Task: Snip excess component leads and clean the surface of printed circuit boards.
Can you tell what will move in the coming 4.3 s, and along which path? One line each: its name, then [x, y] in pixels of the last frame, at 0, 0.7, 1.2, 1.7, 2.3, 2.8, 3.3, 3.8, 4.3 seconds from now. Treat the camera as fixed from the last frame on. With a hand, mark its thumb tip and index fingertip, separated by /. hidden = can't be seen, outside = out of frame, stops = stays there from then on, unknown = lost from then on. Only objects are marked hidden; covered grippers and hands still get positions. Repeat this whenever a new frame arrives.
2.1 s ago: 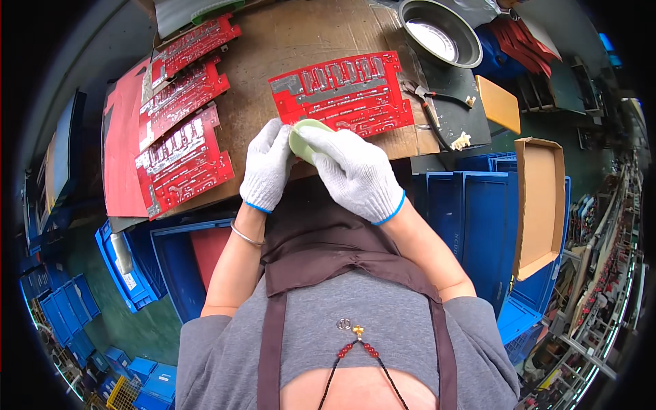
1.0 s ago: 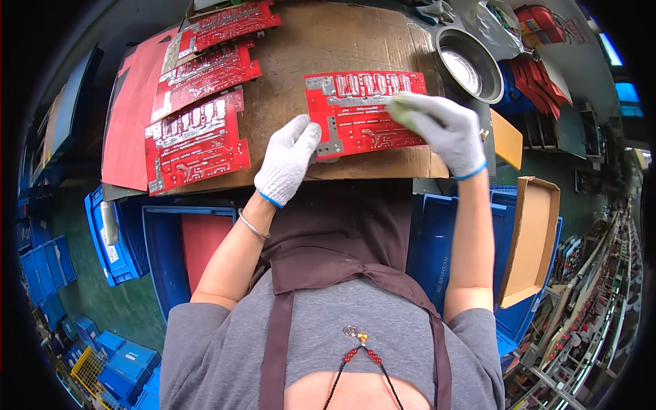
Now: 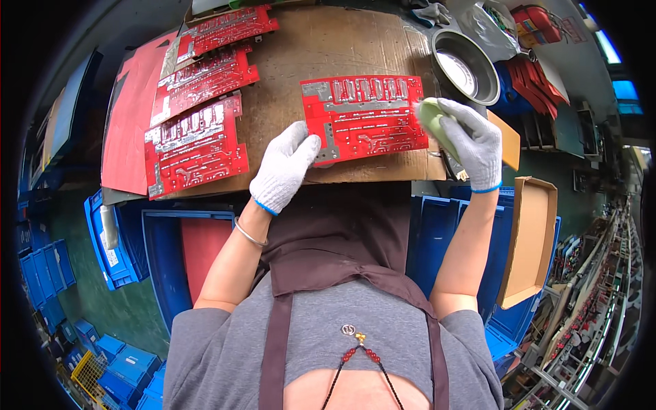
green scrub brush: [438, 127] [310, 125] [454, 133] [417, 109] [399, 134] [392, 134] [315, 83] [338, 94] [316, 103]
red circuit board: [364, 118] [365, 112] [365, 118] [361, 120] [355, 117] [360, 118] [381, 115] [363, 116] [369, 115]
left hand: [316, 140]/[320, 133] [316, 156]/[315, 133] stops
right hand: [441, 119]/[438, 102] [332, 128]/[324, 109] [463, 120]/[466, 105] [424, 94]/[427, 76] [403, 124]/[408, 106] [391, 121]/[394, 100] [314, 85]/[313, 67] [358, 89]/[357, 69] [323, 104]/[320, 83]

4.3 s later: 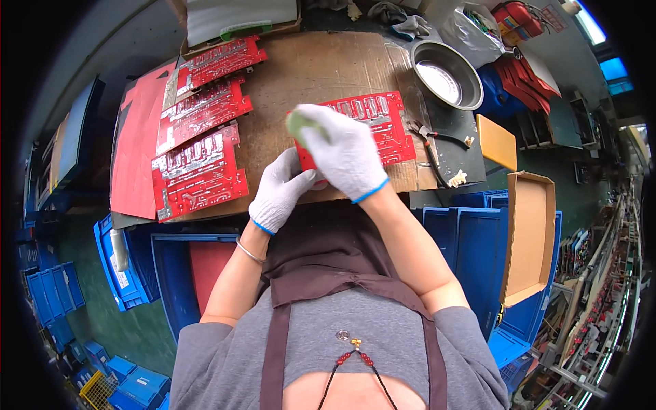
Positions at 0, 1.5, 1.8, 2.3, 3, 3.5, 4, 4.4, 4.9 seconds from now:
green scrub brush: [304, 127] [404, 151] [383, 90] [393, 110] [443, 146] [431, 137] [432, 139] [433, 137] [436, 130]
red circuit board: [357, 133] [346, 137] [348, 137] [340, 139] [349, 138] stops
right hand: [311, 127]/[307, 108] [414, 137]/[413, 115] [388, 92]/[385, 76] [398, 125]/[399, 102] [431, 170]/[421, 142] [413, 161]/[399, 134] [415, 160]/[398, 129] [423, 157]/[409, 131] [431, 154]/[416, 128]

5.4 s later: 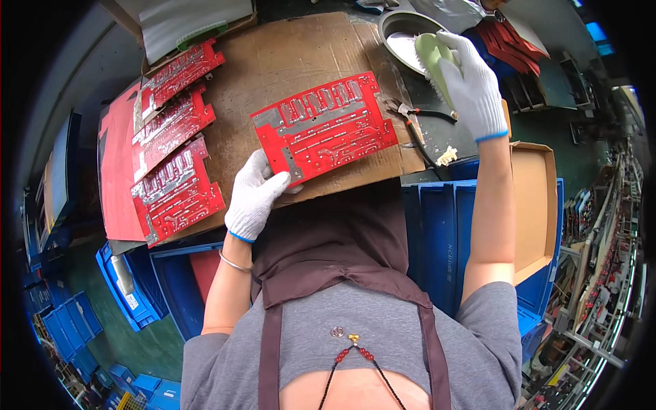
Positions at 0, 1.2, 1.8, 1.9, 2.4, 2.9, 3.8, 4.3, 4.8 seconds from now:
green scrub brush: [435, 66] [337, 141] [342, 132] [381, 114] [368, 111] [371, 102] [264, 130] [367, 57] [356, 57]
right hand: [441, 60]/[438, 35] [357, 138]/[351, 114] [360, 131]/[354, 106] [365, 126]/[361, 101] [370, 108]/[359, 92] [353, 101]/[347, 95] [274, 118]/[269, 109] [368, 90]/[363, 44] [366, 93]/[349, 56]

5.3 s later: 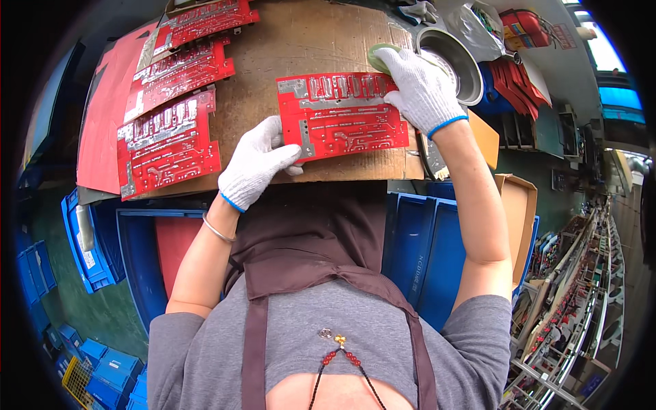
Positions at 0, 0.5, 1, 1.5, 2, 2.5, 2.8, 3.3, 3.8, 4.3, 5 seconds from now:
green scrub brush: [384, 58] [410, 77] [411, 129] [275, 146] [427, 85] [420, 86] [387, 101] [365, 118] [368, 124] [379, 133] [293, 134]
red circuit board: [343, 116] [343, 117] [340, 116] [336, 110] [329, 119] [112, 270] [153, 268] [177, 229] [202, 241] [204, 236] [188, 233]
left hand: [296, 149]/[298, 127] [296, 149]/[297, 129] [291, 143]/[293, 124] [240, 110]/[292, 112] [285, 150]/[289, 129] [93, 316]/[91, 299] [136, 281]/[133, 275] [165, 254]/[166, 250] [201, 268]/[195, 270] [208, 251]/[201, 250] [191, 247]/[187, 249]
right hand: [383, 93]/[378, 57] [404, 82]/[403, 55] [401, 114]/[407, 96] [290, 145]/[286, 114] [440, 77]/[451, 53] [431, 99]/[442, 78] [405, 107]/[420, 69] [374, 119]/[384, 80] [379, 125]/[388, 89] [390, 134]/[400, 102] [299, 152]/[301, 112]

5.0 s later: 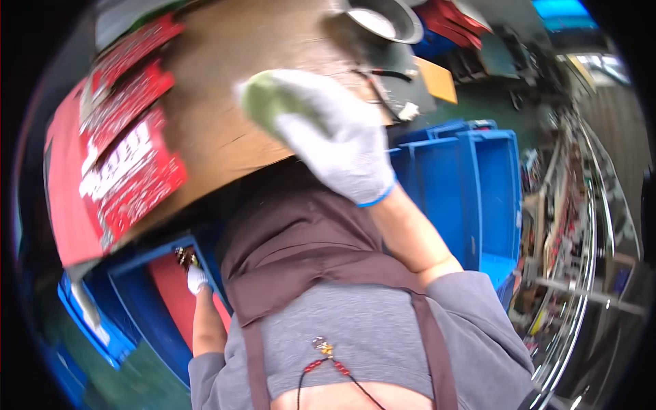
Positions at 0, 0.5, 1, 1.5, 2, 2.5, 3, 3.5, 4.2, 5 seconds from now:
green scrub brush: [275, 106] [337, 134] [417, 59] [402, 23] [397, 17] [271, 106] [307, 72] [257, 68] [262, 109] [321, 112]
red circuit board: [133, 179] [133, 179] [133, 179] [139, 171] [291, 94] [299, 92] [294, 95] [300, 93] [298, 99] [290, 99]
left hand: [193, 269]/[189, 273] [189, 258]/[181, 260] [80, 222]/[83, 213] [98, 216]/[108, 210] [235, 100]/[239, 96] [250, 121]/[256, 112] [212, 122]/[262, 107] [214, 123]/[264, 109] [205, 123]/[257, 110] [228, 113]/[255, 110]
right hand: [284, 123]/[278, 81] [333, 152]/[343, 111] [421, 66]/[429, 37] [402, 10]/[405, 4] [398, 11]/[398, 3] [283, 89]/[274, 67] [287, 68]/[278, 56] [254, 59]/[246, 46] [274, 89]/[266, 72] [313, 89]/[303, 73]

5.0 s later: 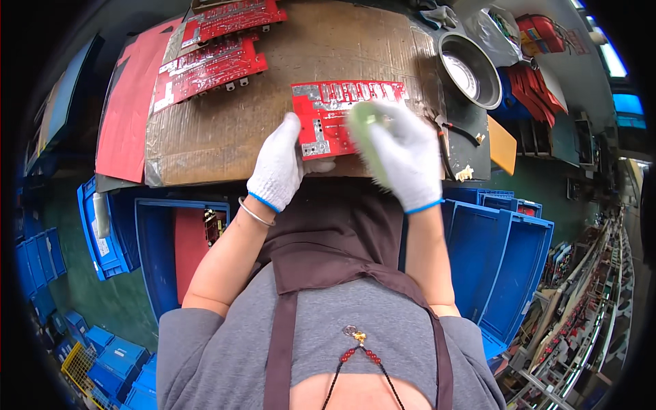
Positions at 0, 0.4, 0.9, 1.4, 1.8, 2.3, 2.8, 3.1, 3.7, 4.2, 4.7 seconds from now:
green scrub brush: [369, 141] [370, 145] [340, 126] [309, 162] [344, 118] [309, 130] [352, 86] [348, 95] [361, 160] [326, 186] [444, 136]
red circuit board: [346, 118] [354, 119] [358, 122] [366, 117] [363, 119] [368, 116] [358, 124] [354, 128] [359, 130] [363, 129] [361, 135]
left hand: [286, 115]/[312, 120] [257, 119]/[317, 121] [251, 126]/[321, 127] [255, 124]/[326, 128] [265, 122]/[328, 124] [327, 176]/[327, 134] [328, 181]/[327, 138] [327, 181]/[328, 141] [309, 101]/[312, 118] [312, 103]/[315, 118] [307, 103]/[311, 126]
right hand: [367, 118]/[363, 100] [375, 141]/[372, 120] [337, 139]/[328, 112] [326, 172]/[315, 147] [342, 127]/[337, 100] [323, 125]/[320, 94] [352, 81]/[352, 59] [352, 95]/[353, 71] [363, 161]/[360, 133] [334, 197]/[326, 171] [451, 130]/[457, 106]

